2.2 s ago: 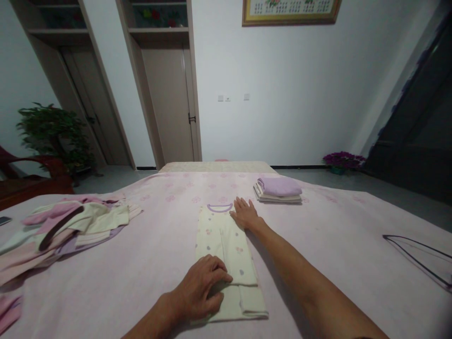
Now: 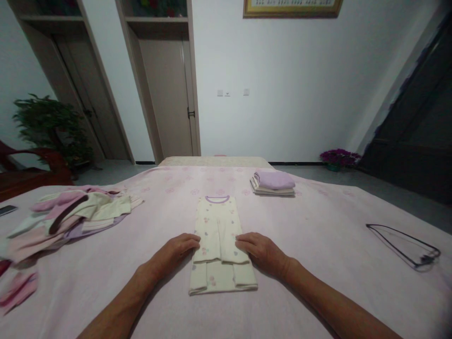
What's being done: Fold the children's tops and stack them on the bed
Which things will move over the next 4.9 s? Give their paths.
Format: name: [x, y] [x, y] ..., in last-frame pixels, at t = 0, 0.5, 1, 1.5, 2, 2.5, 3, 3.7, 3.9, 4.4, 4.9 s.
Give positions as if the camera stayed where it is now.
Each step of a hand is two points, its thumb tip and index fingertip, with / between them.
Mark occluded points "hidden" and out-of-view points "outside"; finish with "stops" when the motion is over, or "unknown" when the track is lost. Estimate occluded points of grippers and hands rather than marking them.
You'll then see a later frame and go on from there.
cream patterned top with purple collar: [220, 242] [220, 241] [218, 227] [217, 224] stops
right hand: [244, 251]/[237, 248] [244, 253]/[235, 247] [240, 226]/[239, 237] [238, 218]/[233, 217] [238, 218]/[237, 212] [230, 223]/[227, 210] [237, 239]/[234, 217] [245, 232]/[233, 215] [241, 226]/[232, 211] [240, 230]/[232, 213] [238, 220]/[232, 214]

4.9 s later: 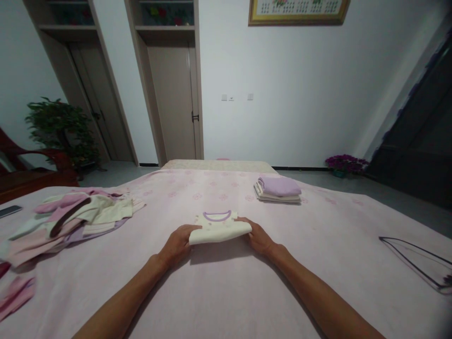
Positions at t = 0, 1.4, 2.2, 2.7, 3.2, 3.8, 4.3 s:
cream patterned top with purple collar: [219, 228] [220, 221] [226, 235] [225, 234] [226, 234] [218, 230] [227, 223]
left hand: [197, 237]/[202, 231] [203, 226]/[195, 228] [192, 222]/[204, 219] [208, 229]/[214, 219] [204, 229]/[209, 228] [207, 239]/[211, 235] [206, 211]/[208, 206]

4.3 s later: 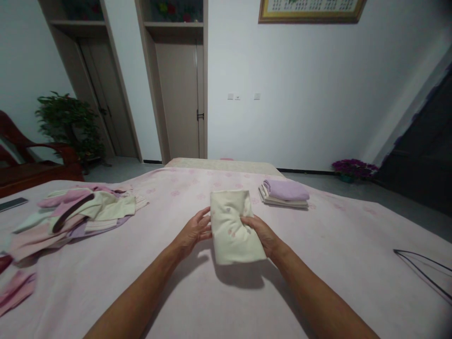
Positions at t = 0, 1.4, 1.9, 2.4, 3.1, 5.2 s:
cream patterned top with purple collar: [234, 229] hidden [295, 185] stops
pink top with cream sleeves: [88, 206] [88, 206] [88, 206] [88, 206] [88, 206] [95, 199]
bunch of pastel children's clothes: [49, 234] [49, 234] [49, 234] [49, 234] [49, 234] [80, 214]
left hand: [212, 215]/[213, 209] [218, 232]/[220, 222] [218, 233]/[220, 222] [219, 235]/[224, 230] [218, 235]/[225, 233] [87, 198]/[74, 189]

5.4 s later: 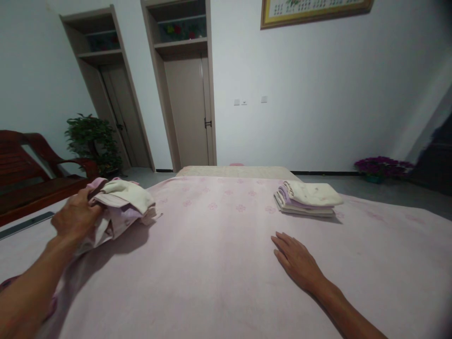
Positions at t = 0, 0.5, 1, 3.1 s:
pink top with cream sleeves: [117, 195] [154, 225] [280, 267] [393, 259]
bunch of pastel children's clothes: [109, 224] [122, 248] [122, 234] [122, 234]
left hand: [105, 201]/[94, 191] [145, 223]/[143, 218] [217, 205]/[220, 198] [205, 242]/[208, 239]
right hand: [277, 251]/[272, 239] [278, 252]/[273, 240] [286, 248]/[278, 236] [347, 188]/[342, 159]

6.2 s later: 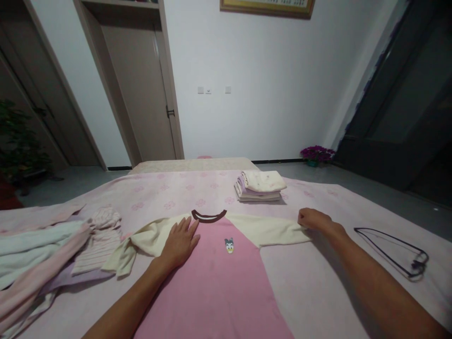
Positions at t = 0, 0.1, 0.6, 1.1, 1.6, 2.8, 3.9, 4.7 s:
pink top with cream sleeves: [215, 275] [215, 274] [213, 272] [213, 261] [215, 266] [216, 266] [215, 269] [211, 270]
left hand: [197, 235]/[198, 221] [198, 235]/[198, 221] [180, 216]/[180, 213] [185, 211]/[184, 204] [198, 242]/[198, 227] [198, 242]/[199, 228] [197, 242]/[198, 230] [165, 338]/[173, 338]

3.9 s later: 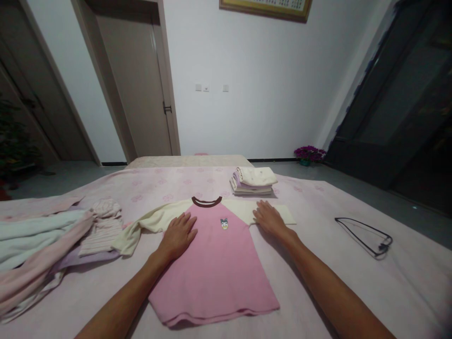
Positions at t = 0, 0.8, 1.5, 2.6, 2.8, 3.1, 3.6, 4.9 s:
left hand: [195, 229]/[196, 219] [170, 302]/[176, 303] [148, 327]/[160, 315] [165, 316]/[166, 321] [167, 316]/[166, 321] [169, 317]/[168, 323] [159, 328]/[163, 333] outside/[222, 303]
right hand: [256, 213]/[257, 205] [229, 237]/[227, 224] [233, 320]/[227, 305] [245, 314]/[247, 318] [241, 308]/[244, 315] [240, 303]/[241, 309] [250, 310]/[247, 323] [208, 241]/[207, 226]

